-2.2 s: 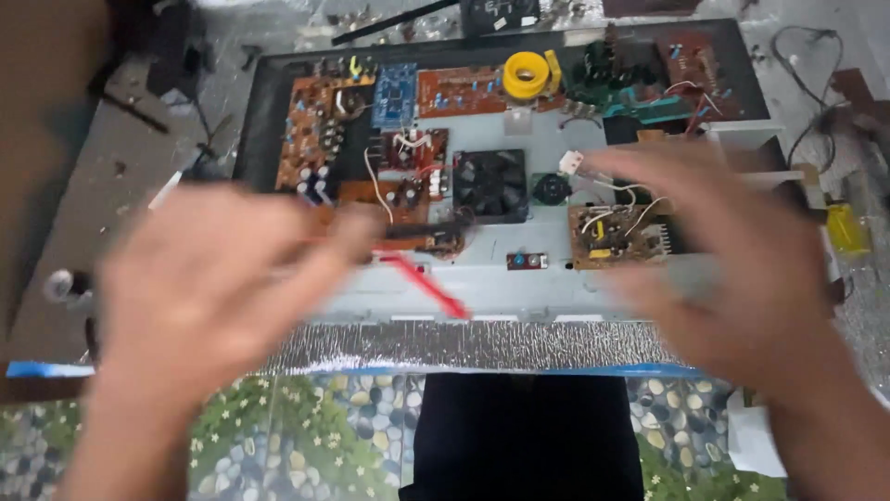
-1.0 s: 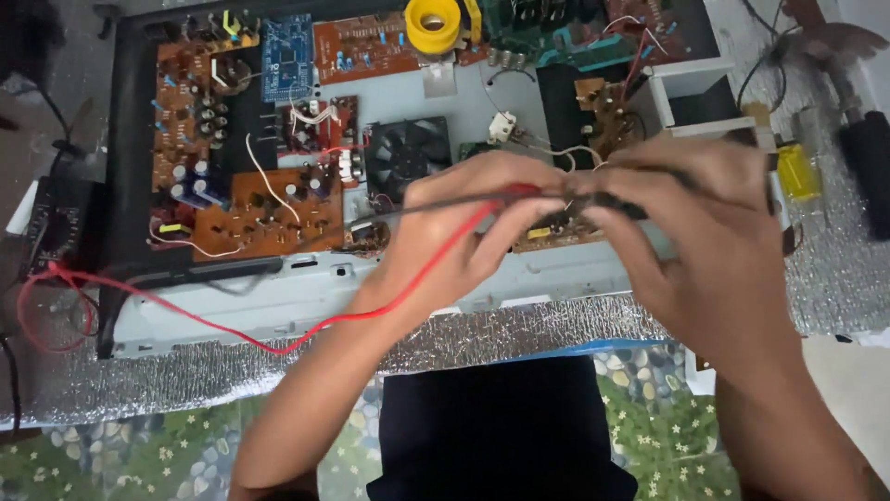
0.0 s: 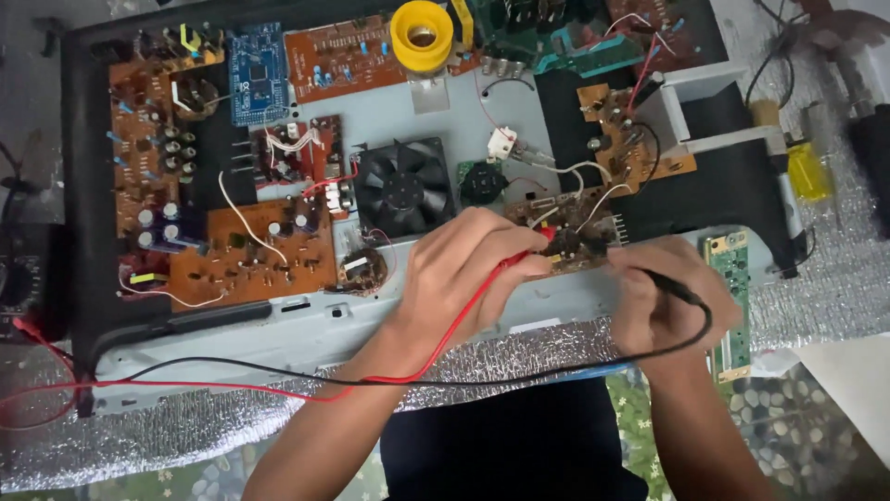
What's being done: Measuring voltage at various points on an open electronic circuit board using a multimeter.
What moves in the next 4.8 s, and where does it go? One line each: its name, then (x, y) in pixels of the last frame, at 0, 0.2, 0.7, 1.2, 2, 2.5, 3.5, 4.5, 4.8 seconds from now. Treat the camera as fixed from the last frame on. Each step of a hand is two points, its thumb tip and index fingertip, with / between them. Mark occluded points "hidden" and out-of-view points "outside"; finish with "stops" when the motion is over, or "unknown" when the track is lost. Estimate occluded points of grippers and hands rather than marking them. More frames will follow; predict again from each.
red multimeter probe: (534, 245) (536, 246) (537, 245) (533, 243) (533, 244) (552, 194) (602, 95) stops
black multimeter probe: (659, 281) (652, 275) (651, 275) (650, 275) (649, 279) (688, 273) (671, 72) (668, 72) (671, 65)
left hand: (543, 259)/(540, 246) (544, 260)/(543, 247) (542, 259)/(542, 250) (539, 257)/(539, 246) (536, 256)/(539, 249) (542, 240)/(541, 211) (626, 93)/(618, 106) (632, 96)/(621, 108) (626, 88)/(620, 95)
right hand: (635, 274)/(616, 256) (626, 264)/(610, 252) (624, 266)/(609, 251) (623, 268)/(605, 253) (624, 270)/(604, 254) (668, 265)/(690, 244) (673, 60)/(682, 100) (670, 58)/(678, 98) (677, 49)/(695, 101)

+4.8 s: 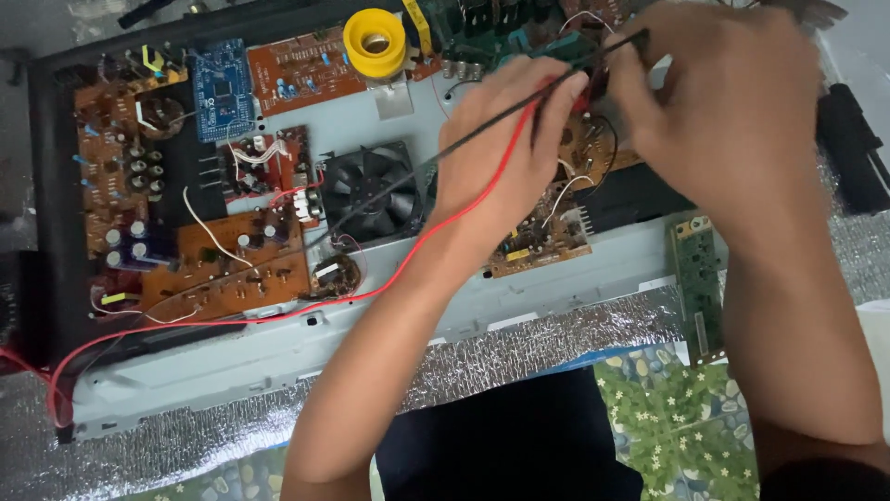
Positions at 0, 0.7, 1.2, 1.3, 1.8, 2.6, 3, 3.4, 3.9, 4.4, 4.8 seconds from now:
red multimeter probe: (553, 86) (502, 34) (505, 48) (502, 52) (504, 57) (506, 60) (506, 58) (515, 58) (294, 168) (389, 198) (393, 177)
black multimeter probe: (620, 56) (604, 28) (540, 24) (537, 26) (539, 29) (537, 29) (539, 28) (556, 33) (462, 163) (468, 153) (467, 146)
left hand: (571, 79)/(570, 87) (504, 38)/(509, 33) (503, 55)/(512, 29) (503, 56)/(511, 39) (506, 59)/(507, 49) (508, 61)/(511, 48) (508, 61)/(510, 48) (502, 81)/(517, 65) (262, 159)/(288, 165) (408, 194)/(397, 191) (403, 187)/(392, 178)
right hand: (624, 40)/(646, 90) (595, 20)/(594, 29) (562, 3)/(566, 13) (559, 9)/(567, 22) (561, 9)/(572, 28) (561, 10)/(554, 20) (564, 14)/(561, 30) (576, 29)/(565, 29) (473, 155)/(461, 150) (484, 132)/(478, 133) (485, 127)/(479, 131)

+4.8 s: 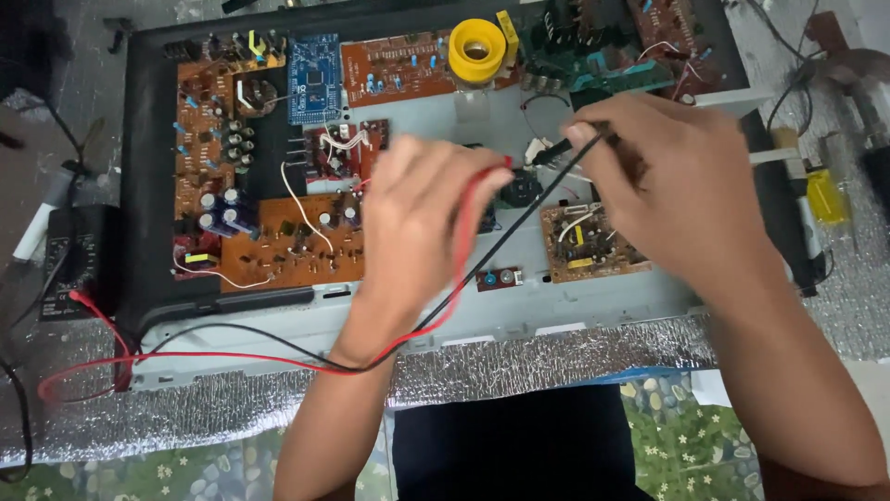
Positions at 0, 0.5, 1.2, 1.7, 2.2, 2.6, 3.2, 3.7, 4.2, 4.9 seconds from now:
red multimeter probe: (498, 167) (319, 197) (447, 207) (447, 205) (457, 241) (361, 229) (333, 264) (339, 261) (342, 283) (350, 279)
black multimeter probe: (560, 147) (483, 186) (507, 196) (505, 196) (525, 214) (472, 244) (419, 255) (409, 256) (418, 269) (414, 272)
left hand: (507, 177)/(495, 167) (295, 162)/(319, 196) (468, 195)/(450, 209) (464, 191)/(450, 208) (469, 219)/(460, 234) (366, 198)/(373, 232) (322, 241)/(332, 262) (336, 236)/(340, 257) (337, 258)/(341, 279) (352, 254)/(347, 273)
right hand: (583, 131)/(572, 135) (494, 169)/(478, 172) (546, 158)/(531, 180) (531, 158)/(526, 177) (536, 176)/(534, 199) (491, 233)/(479, 234) (431, 250)/(423, 244) (422, 248)/(415, 242) (427, 254)/(428, 257) (425, 256)/(424, 259)

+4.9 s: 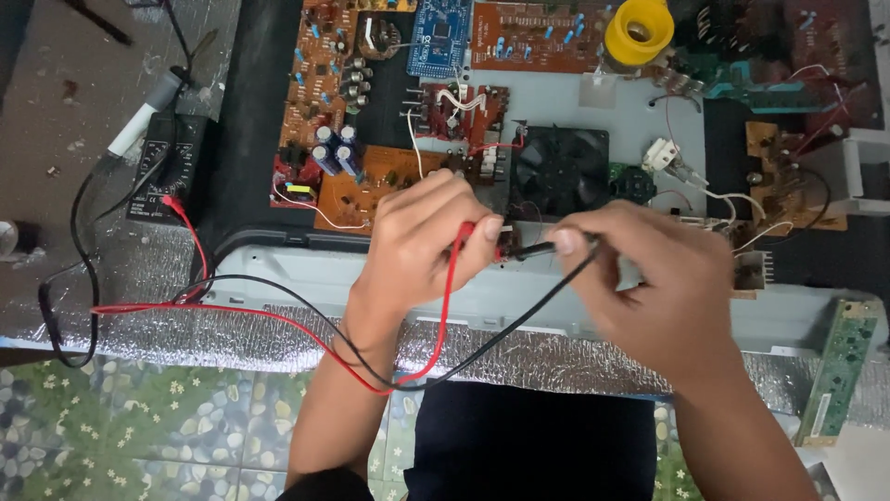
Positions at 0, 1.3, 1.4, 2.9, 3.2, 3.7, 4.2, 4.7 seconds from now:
red multimeter probe: (481, 241) (398, 218) (392, 211) (414, 76) (412, 69) (421, 82) stops
black multimeter probe: (542, 248) (562, 225) (545, 223) (506, 62) (486, 76) (475, 80) (475, 86) (473, 88)
left hand: (497, 215)/(472, 235) (370, 190)/(396, 220) (360, 185)/(385, 207) (389, 46)/(406, 73) (406, 51)/(411, 68) (420, 60)/(422, 79) stops
right hand: (562, 233)/(553, 237) (598, 219)/(581, 210) (581, 217)/(563, 209) (545, 53)/(516, 41) (506, 65)/(493, 57) (499, 64)/(487, 59) (488, 72)/(482, 67) (489, 76)/(479, 70)

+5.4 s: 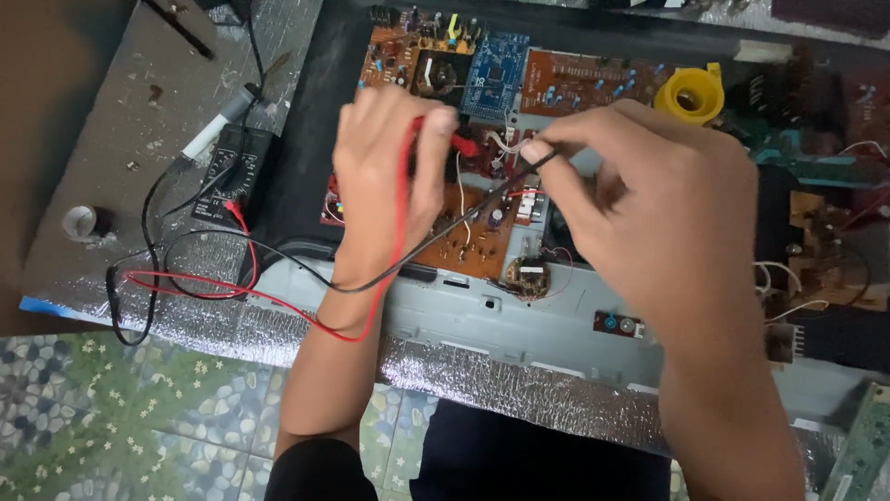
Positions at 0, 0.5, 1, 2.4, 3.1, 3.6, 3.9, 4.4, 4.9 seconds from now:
red multimeter probe: (452, 139) (481, 211) (478, 218) (443, 241) (446, 242) (445, 240) (443, 239) (429, 235) (431, 233)
black multimeter probe: (528, 153) (528, 209) (512, 225) (482, 238) stops
left hand: (449, 117)/(452, 138) (511, 209)/(468, 209) (507, 192)/(467, 214) (481, 214)/(430, 218) (488, 205)/(442, 218) (486, 204)/(439, 218) (490, 203)/(430, 221) (473, 188)/(407, 222) (473, 182)/(403, 214)
right hand: (550, 146)/(540, 150) (530, 205)/(528, 211) (523, 216)/(541, 234) (515, 235)/(521, 247) (512, 227)/(558, 252) (501, 228)/(550, 252) (513, 225)/(559, 253) (510, 228)/(490, 230) (510, 230)/(489, 229)

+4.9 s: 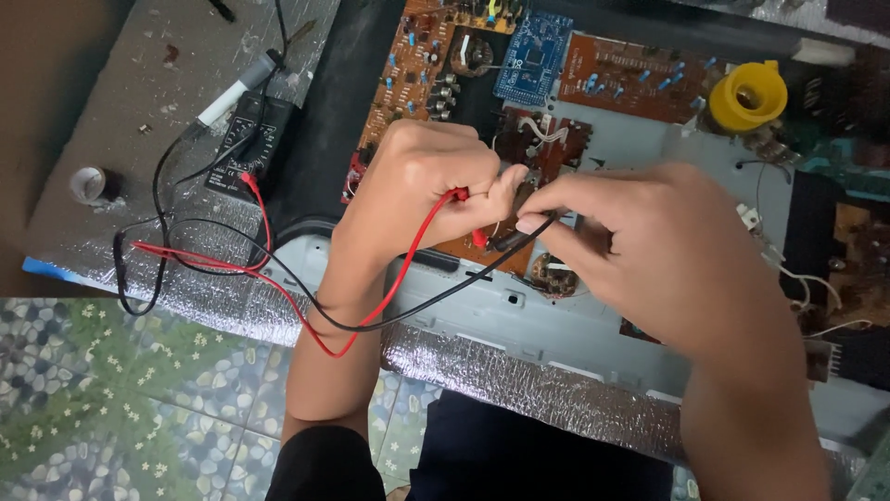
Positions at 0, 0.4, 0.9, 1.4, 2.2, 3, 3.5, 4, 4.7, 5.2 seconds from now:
red multimeter probe: (471, 220) (473, 219) (472, 223) (477, 228) (464, 222) (462, 222) (459, 220) (458, 220) (456, 220) (387, 196)
black multimeter probe: (516, 234) (516, 234) (513, 237) (513, 237) (509, 238) (507, 237) (506, 238) (505, 238) (502, 237) (446, 231)
left hand: (522, 167)/(444, 197) (522, 167)/(446, 197) (527, 174)/(452, 203) (512, 204)/(478, 214) (490, 212)/(467, 220) (487, 213)/(462, 220) (485, 210)/(458, 220) (484, 213)/(459, 222) (482, 209)/(454, 220) (395, 131)/(358, 176)
right hand: (553, 222)/(529, 220) (551, 222)/(529, 223) (547, 226)/(529, 227) (547, 229)/(526, 225) (537, 232)/(523, 225) (533, 231)/(521, 223) (534, 230)/(522, 222) (533, 231)/(519, 221) (518, 234)/(515, 222) (462, 231)/(454, 227)

